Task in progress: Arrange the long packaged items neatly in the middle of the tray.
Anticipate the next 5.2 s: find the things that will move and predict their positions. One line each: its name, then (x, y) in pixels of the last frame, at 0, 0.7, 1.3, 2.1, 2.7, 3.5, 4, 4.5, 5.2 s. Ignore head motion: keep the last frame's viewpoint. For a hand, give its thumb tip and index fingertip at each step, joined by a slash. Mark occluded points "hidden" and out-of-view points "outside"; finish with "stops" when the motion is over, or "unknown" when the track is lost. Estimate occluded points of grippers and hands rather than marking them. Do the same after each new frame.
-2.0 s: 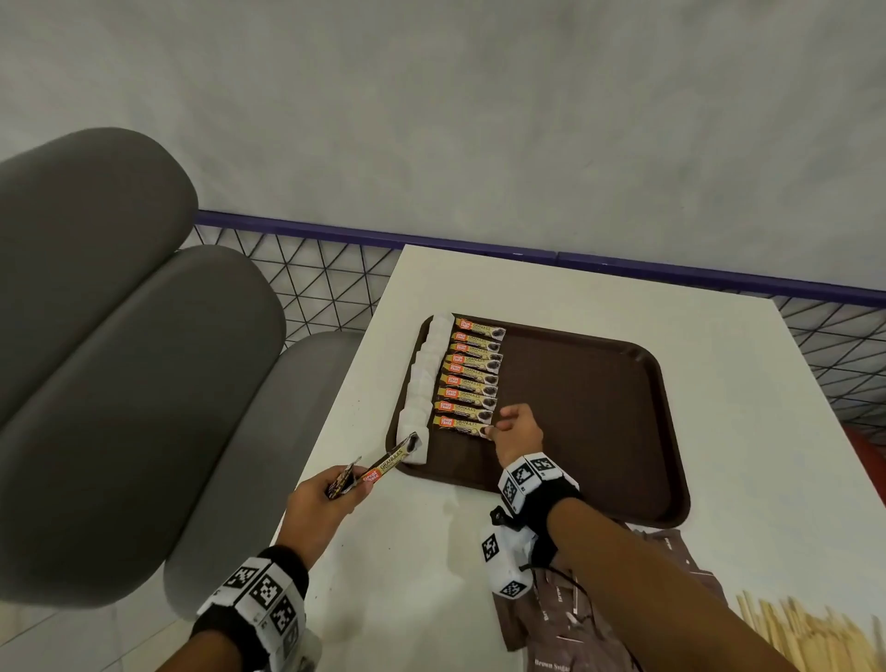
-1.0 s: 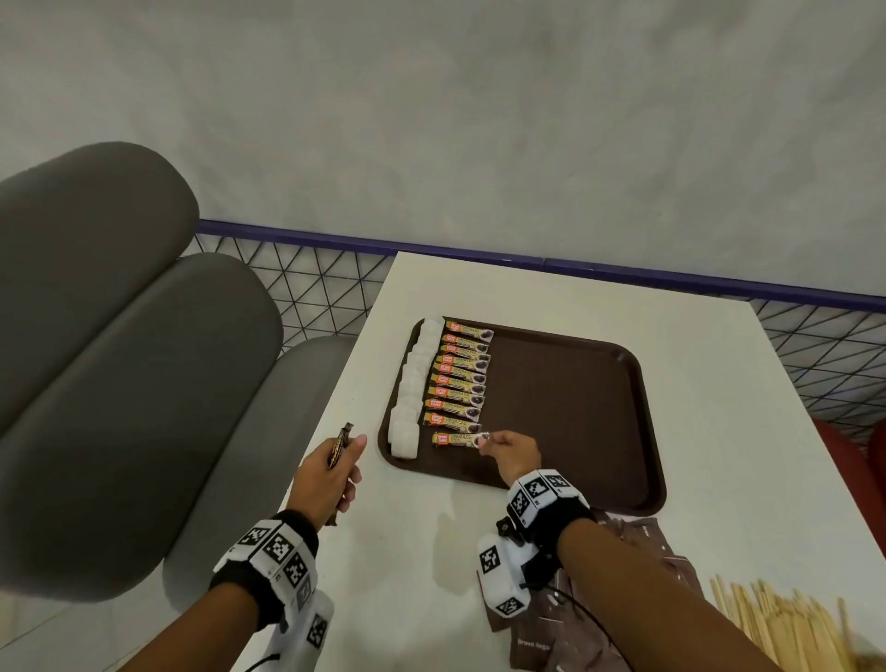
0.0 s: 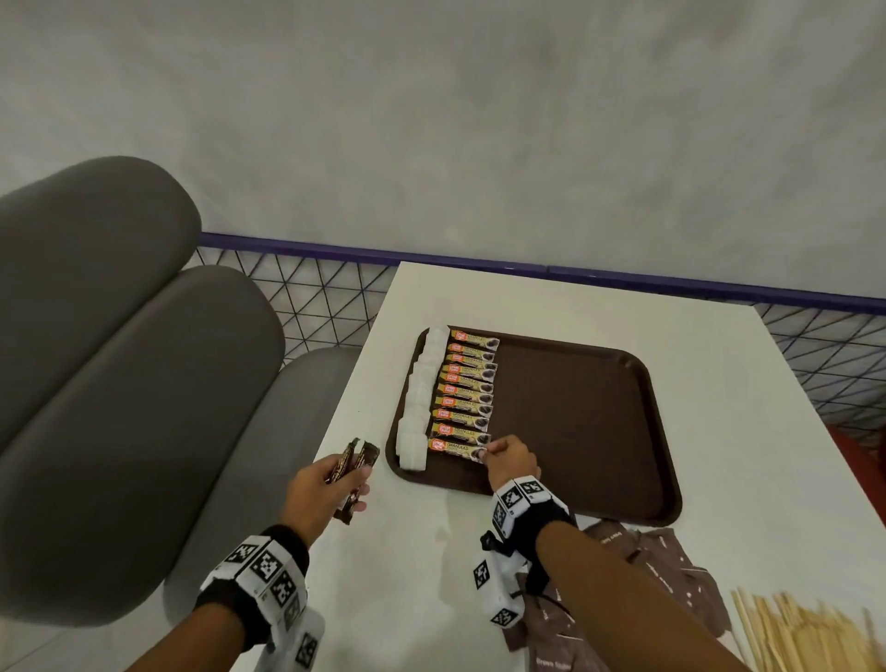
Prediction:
gold coffee stick sachet: (360, 474) (386, 466) (407, 460) (436, 459) (462, 460) (456, 460) stops
gold coffee stick sachet: hidden hidden (379, 457) (392, 447) (352, 447) (368, 444) (403, 449) (432, 464) (457, 468)
left hand: (369, 469)/(367, 469) (381, 472)/(386, 451) (395, 474)/(396, 451) (407, 458)/(411, 438) (364, 444)/(366, 455) (370, 448)/(376, 440) (397, 455)/(397, 441) (428, 484)/(425, 456) (418, 475)/(430, 457)
right hand: (483, 452)/(487, 456) (489, 445)/(500, 449) (469, 433)/(476, 439) (458, 455)/(463, 449) (485, 454)/(485, 454) (477, 455)/(483, 459) (441, 433)/(439, 427) (449, 457)/(452, 446) (489, 465)/(486, 463)

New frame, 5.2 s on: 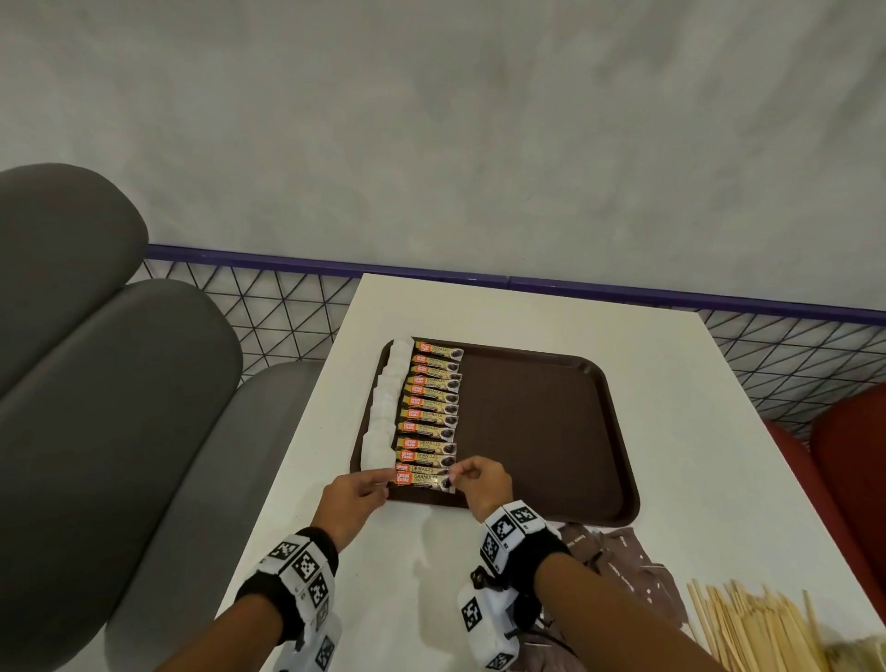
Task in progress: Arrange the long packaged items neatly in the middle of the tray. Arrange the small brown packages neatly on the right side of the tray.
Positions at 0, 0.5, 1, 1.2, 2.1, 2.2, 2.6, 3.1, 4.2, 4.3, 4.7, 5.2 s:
bunch of brown sugar packets: (616, 561) (616, 561) (616, 561) (616, 561) (676, 641) (667, 640) (611, 616) (626, 611) (625, 551) (609, 540) (557, 517) (513, 534)
left hand: (384, 491)/(396, 471) (390, 494)/(407, 469) (383, 491)/(403, 475) (388, 528)/(413, 520) (495, 610)/(501, 536) (498, 611)/(502, 539) (500, 611)/(500, 545) (500, 613)/(500, 544) (499, 451)/(488, 447) (480, 443)/(518, 469) (489, 491)/(498, 490) (461, 516)/(470, 502)
right hand: (455, 476)/(452, 474) (451, 474)/(445, 477) (466, 474)/(464, 466) (546, 498)/(542, 485) (568, 549)/(601, 535) (543, 594)/(588, 541) (538, 579)/(565, 539) (562, 591)/(576, 558) (523, 510)/(523, 471) (500, 503)/(501, 464) (454, 528)/(470, 448) (474, 503)/(477, 486)

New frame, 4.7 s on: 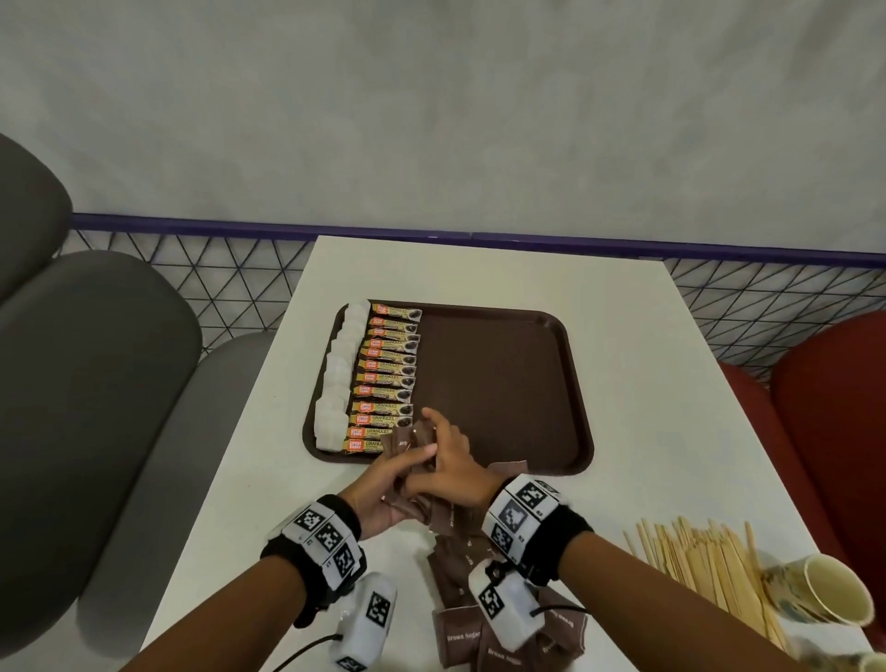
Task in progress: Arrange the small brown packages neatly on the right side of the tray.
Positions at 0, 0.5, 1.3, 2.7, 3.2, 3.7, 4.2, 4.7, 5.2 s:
bunch of brown sugar packets: (415, 468) (400, 487) (388, 490) (318, 388) (338, 398) (347, 417) (326, 406) (315, 393) (318, 390)
brown sugar packet: hidden (415, 456) (470, 391) (439, 317) (437, 310) stops
brown sugar packet: hidden hidden (403, 465) (331, 366) (352, 374) (403, 362) (454, 317) (435, 319) (434, 318)
brown sugar packet: hidden (424, 531) (405, 533) (345, 426) (366, 434) (380, 453) (359, 441) (347, 429) (351, 426)
left hand: (435, 448)/(448, 447) (410, 474)/(421, 460) (393, 479)/(400, 459) (323, 388)/(332, 373) (343, 395)/(351, 378) (355, 410)/(363, 395) (336, 401)/(345, 386) (324, 391)/(332, 377) (328, 389)/(337, 373)
right hand: (401, 486)/(420, 408) (422, 461)/(428, 444) (477, 389)/(477, 386) (454, 317)/(462, 303) (401, 349)/(406, 354) (403, 369)/(410, 365) (464, 334)/(465, 324) (451, 327)/(454, 320) (449, 325)/(458, 318)

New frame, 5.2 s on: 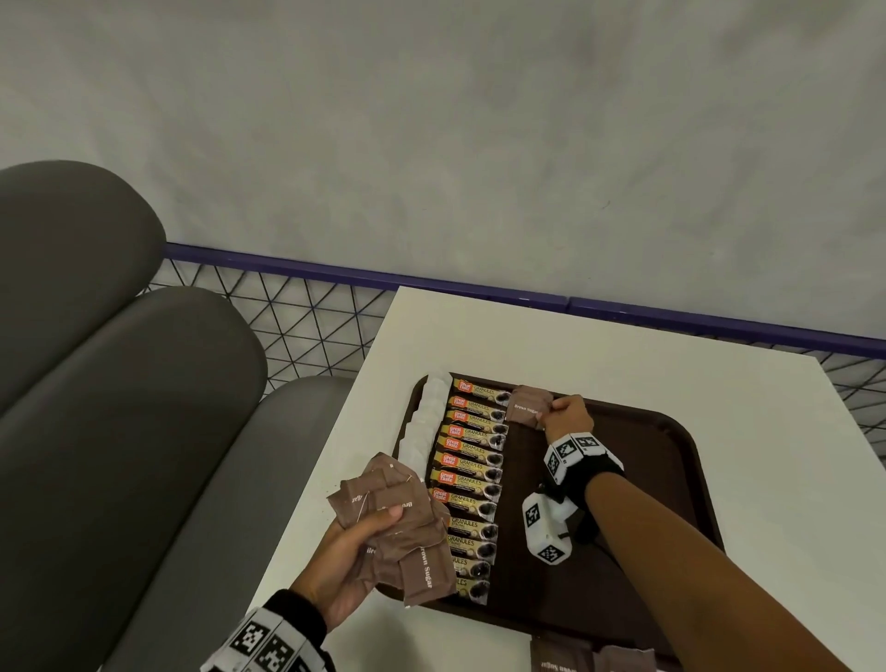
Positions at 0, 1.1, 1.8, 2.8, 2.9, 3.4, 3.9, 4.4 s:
bunch of brown sugar packets: (395, 525) (433, 560) (403, 537) (392, 526) (395, 527) (403, 533) (373, 527) (373, 516)
brown sugar packet: hidden (443, 523) (565, 418) (526, 415) stops
brown sugar packet: (428, 572) (471, 625) (442, 590) (428, 570) (431, 572) (450, 587) (531, 472) (544, 440)
left hand: (405, 517)/(415, 488) (455, 565)/(450, 514) (420, 542)/(425, 503) (405, 529)/(411, 495) (408, 529)/(414, 494) (419, 529)/(425, 497) (390, 525)/(389, 488) (391, 520)/(392, 482)
right hand: (542, 416)/(554, 409) (449, 519)/(463, 516) (561, 440)/(567, 423) (544, 420)/(544, 398) (525, 423)/(529, 401) (440, 550)/(466, 543) (531, 476)/(537, 472) (561, 451)/(560, 439)

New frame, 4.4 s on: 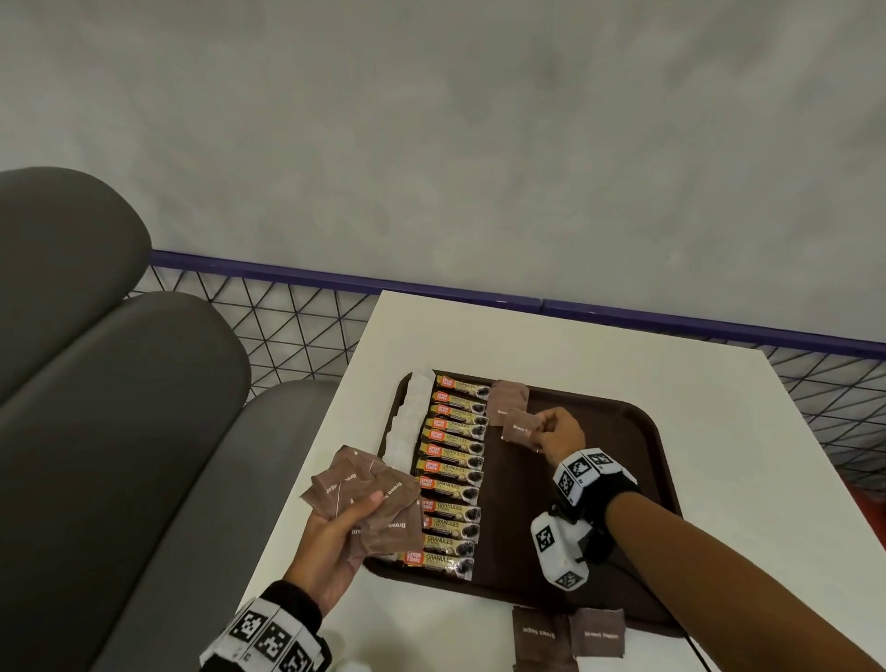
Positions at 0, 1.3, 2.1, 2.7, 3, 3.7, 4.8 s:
bunch of brown sugar packets: (365, 499) (385, 509) (382, 513) (364, 501) (361, 500) (375, 499) (371, 502)
brown sugar packet: (393, 492) (411, 498) (503, 454) (510, 426) (506, 424) (506, 434) (506, 434)
brown sugar packet: hidden hidden (407, 548) (388, 523) (385, 519) (406, 518) (529, 437)
left hand: (383, 501)/(382, 468) (403, 498)/(406, 469) (396, 515)/(397, 482) (378, 500)/(379, 472) (371, 495)/(375, 472) (381, 501)/(386, 471) (387, 503)/(386, 471)
right hand: (538, 439)/(537, 427) (422, 474)/(426, 467) (497, 458)/(502, 446) (513, 431)/(515, 428) (511, 430)/(509, 420) (450, 446)/(461, 444) (530, 449)/(545, 425)

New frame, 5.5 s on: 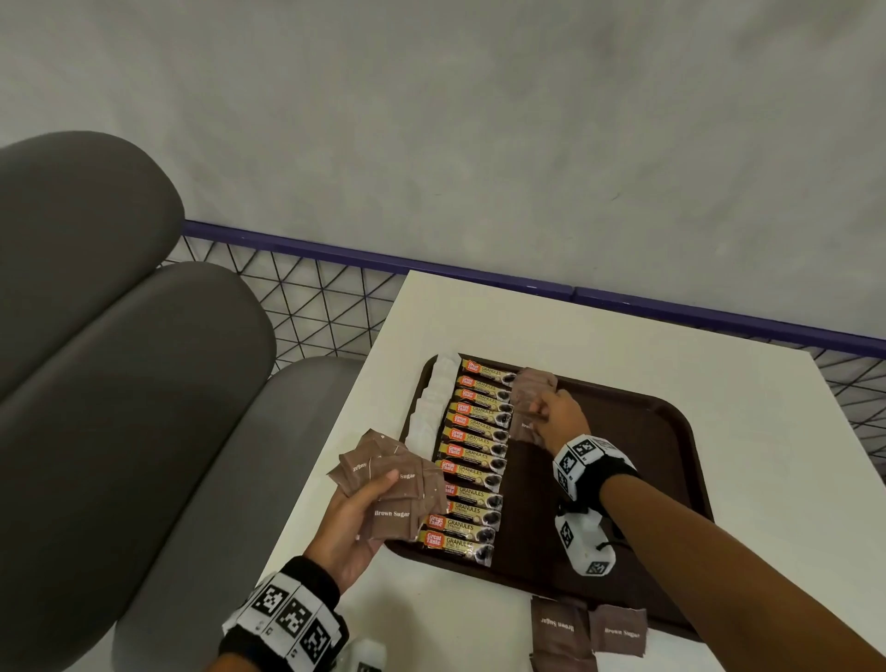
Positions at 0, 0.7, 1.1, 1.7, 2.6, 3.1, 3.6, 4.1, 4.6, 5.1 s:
bunch of brown sugar packets: (386, 484) (401, 487) (409, 497) (395, 491) (407, 490) (427, 507) (417, 503) (410, 496) (404, 495) (416, 496)
brown sugar packet: hidden (430, 484) (444, 479) (544, 435) (531, 434) (533, 450) (533, 450) hidden hidden hidden
brown sugar packet: hidden (381, 462) (388, 469) (377, 468) (389, 462) (414, 466) (540, 414) (535, 450) (528, 446) hidden
left hand: (399, 475)/(402, 452) (419, 484)/(419, 453) (421, 486)/(423, 459) (406, 490)/(407, 462) (406, 485)/(416, 461) (435, 494)/(436, 460) (425, 500)/(425, 469) (416, 494)/(416, 469) (399, 494)/(412, 469) (424, 500)/(419, 463)
right hand: (535, 425)/(528, 416) (453, 446)/(460, 445) (443, 467)/(461, 472) (547, 446)/(556, 439) (538, 432)/(558, 413) (419, 468)/(436, 461) (541, 415)/(548, 406) (542, 451)/(550, 444) (538, 448)/(548, 434) (470, 433)/(476, 425)

